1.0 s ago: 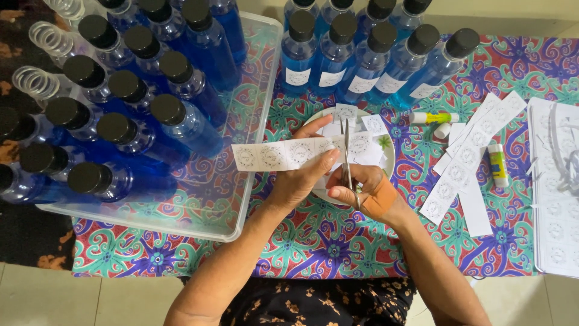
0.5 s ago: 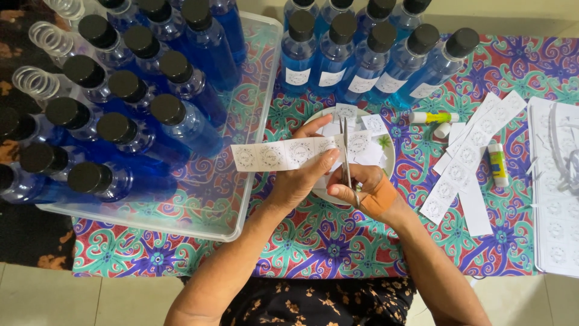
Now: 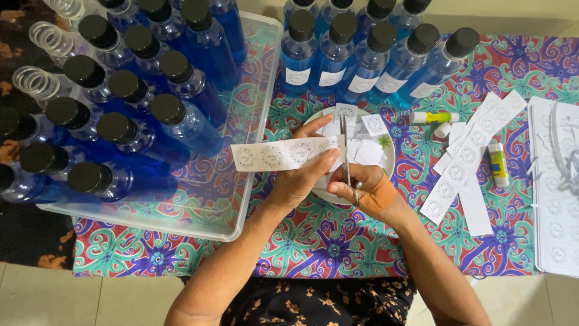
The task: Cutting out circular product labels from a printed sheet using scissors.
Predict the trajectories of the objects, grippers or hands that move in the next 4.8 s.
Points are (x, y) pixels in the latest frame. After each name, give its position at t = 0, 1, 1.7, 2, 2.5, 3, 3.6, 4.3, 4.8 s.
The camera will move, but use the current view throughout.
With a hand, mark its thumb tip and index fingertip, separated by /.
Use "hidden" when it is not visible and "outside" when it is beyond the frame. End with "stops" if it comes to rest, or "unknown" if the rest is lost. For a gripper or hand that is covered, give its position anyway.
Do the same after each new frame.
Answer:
metal scissors: (346, 163) (382, 152) (334, 173) (343, 169) (341, 170) (340, 169) stops
white paper strip of printed labels: (286, 154) (298, 143) (280, 137) (300, 144) (305, 145) (302, 144) stops
left hand: (337, 154)/(328, 116) (325, 144)/(313, 108) (299, 136)/(283, 103) (323, 148)/(311, 112) (329, 149)/(318, 113) (328, 149)/(316, 115) (326, 148)/(313, 114) stops
right hand: (330, 185)/(331, 186) (351, 162)/(350, 154) (320, 213)/(325, 202) (326, 205)/(325, 192) (323, 204)/(322, 189) (322, 201)/(324, 192) stops

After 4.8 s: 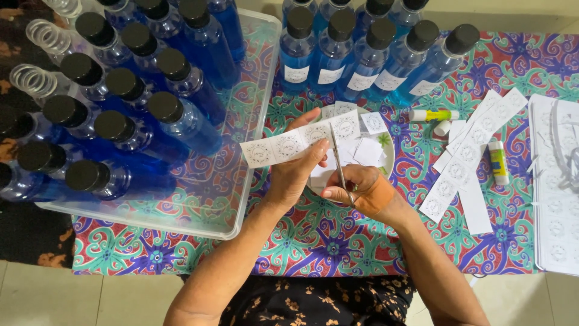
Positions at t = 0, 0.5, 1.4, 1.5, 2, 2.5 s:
white paper strip of printed labels: (301, 140) (308, 145) (306, 145) (306, 144) (306, 145) (311, 147)
left hand: (325, 144)/(313, 111) (335, 149)/(325, 113) (335, 148)/(327, 110) (335, 149)/(326, 111) (335, 148)/(325, 111) (339, 151)/(330, 112)

